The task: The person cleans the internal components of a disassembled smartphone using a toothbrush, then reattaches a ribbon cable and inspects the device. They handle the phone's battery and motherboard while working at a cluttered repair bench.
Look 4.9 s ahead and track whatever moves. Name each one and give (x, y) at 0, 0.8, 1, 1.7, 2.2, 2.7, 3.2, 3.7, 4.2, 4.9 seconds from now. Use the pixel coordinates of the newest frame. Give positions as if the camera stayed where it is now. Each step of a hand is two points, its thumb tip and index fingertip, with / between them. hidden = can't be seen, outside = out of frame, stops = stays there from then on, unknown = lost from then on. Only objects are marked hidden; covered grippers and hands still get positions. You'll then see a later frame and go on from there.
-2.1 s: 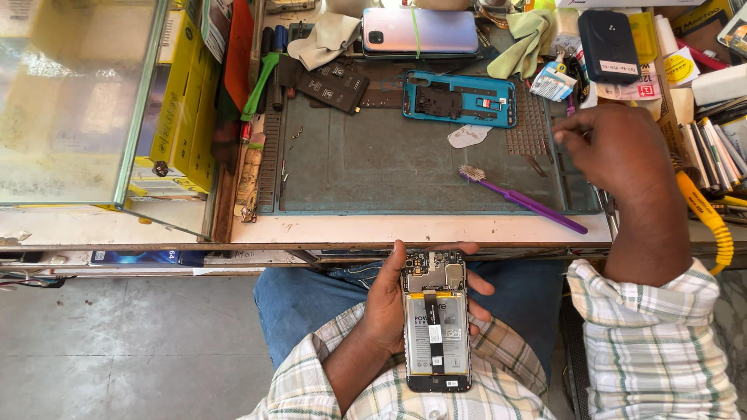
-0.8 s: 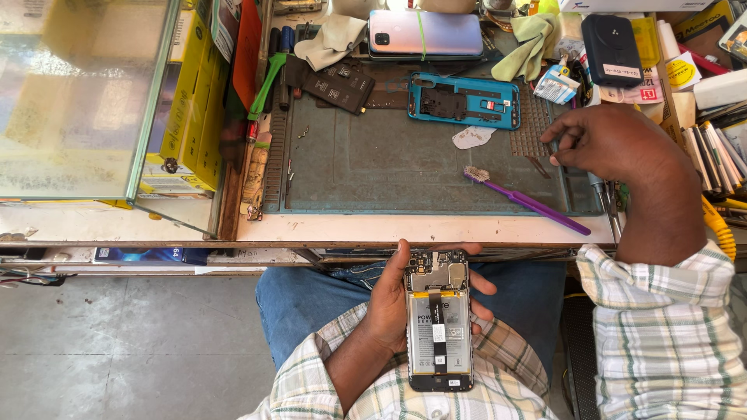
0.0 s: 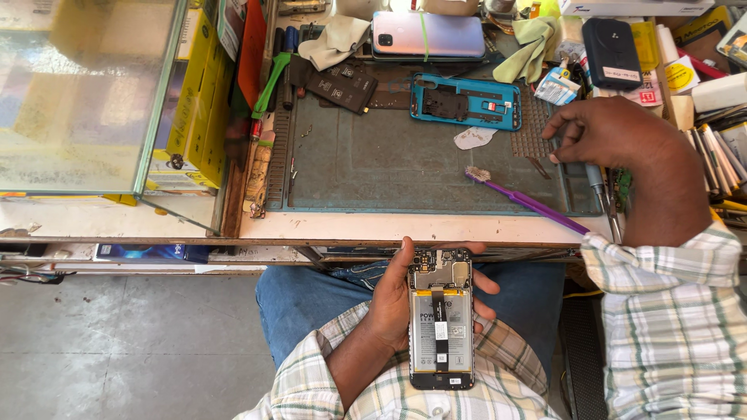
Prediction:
left hand: (403, 236)/(480, 245) (401, 236)/(478, 245) (402, 236)/(478, 245) (403, 235)/(480, 246) (403, 236)/(479, 245) (405, 237)/(478, 247) (415, 244)/(481, 258) stops
right hand: (560, 161)/(552, 138) (559, 162)/(557, 136) (559, 164)/(558, 137) (538, 164)/(538, 153) (540, 170)/(541, 156) (524, 214)/(520, 201) (488, 273)/(479, 258) (485, 275)/(480, 260) (480, 275)/(475, 262) (484, 278)/(483, 260)

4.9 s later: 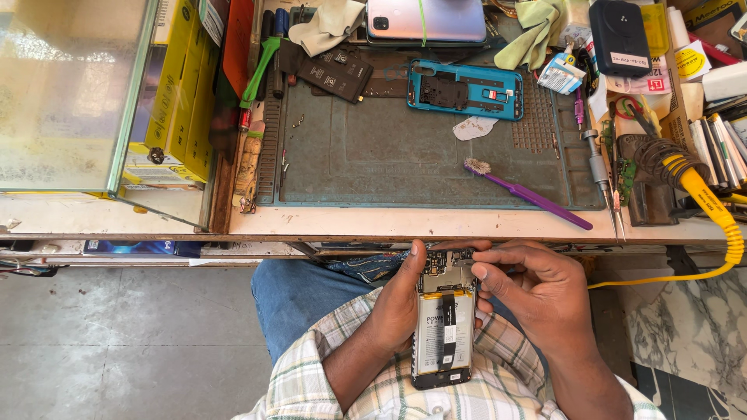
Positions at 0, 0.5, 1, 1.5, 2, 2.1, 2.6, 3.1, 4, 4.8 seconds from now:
right hand: (483, 274)/(482, 257) (486, 273)/(482, 256) (484, 276)/(480, 259) (483, 276)/(481, 260) (482, 282)/(483, 269) (480, 284)/(483, 271) (481, 282)/(481, 271) (477, 278)/(477, 271) (503, 264)/(504, 255) (510, 233)/(513, 226)

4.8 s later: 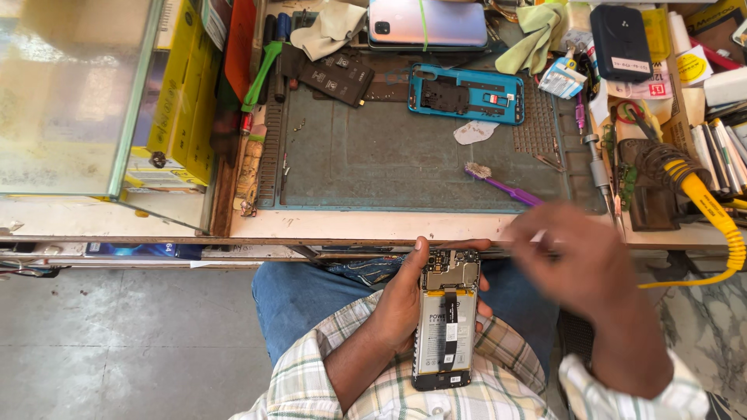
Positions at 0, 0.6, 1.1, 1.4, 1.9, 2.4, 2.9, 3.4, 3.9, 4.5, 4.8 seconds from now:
left hand: (417, 236)/(484, 247) (424, 244)/(479, 283) (426, 247)/(481, 272) (427, 247)/(481, 277) (422, 246)/(479, 271) (426, 244)/(480, 274) (425, 243)/(478, 273) (424, 243)/(480, 272) (422, 245)/(474, 263) (413, 243)/(483, 270) (411, 245)/(478, 261)
right hand: (510, 236)/(512, 230) (469, 297)/(467, 273) (461, 282)/(475, 266) (471, 275)/(479, 263) (474, 272)/(474, 260) (470, 274)/(470, 261) (469, 269)/(470, 256) (475, 277)/(468, 265) (477, 288)/(465, 271) (496, 269)/(496, 249) (506, 265)/(499, 258)

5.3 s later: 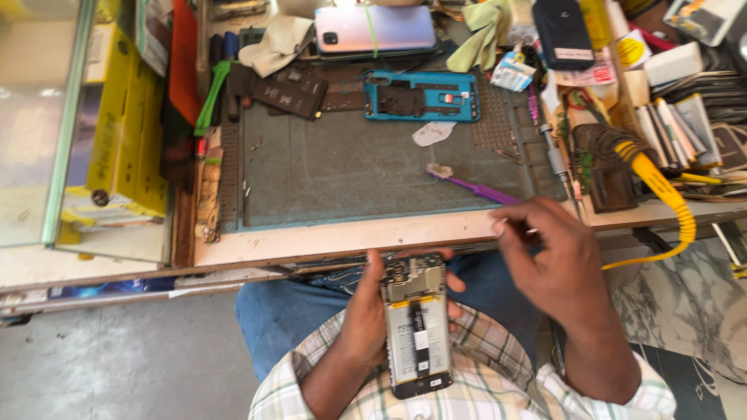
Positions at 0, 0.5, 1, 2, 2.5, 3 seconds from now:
right hand: (500, 227)/(500, 218) (514, 159)/(520, 147) (517, 136)/(509, 123) (516, 147)/(511, 123) (515, 148)/(514, 128) (512, 152)/(516, 130)

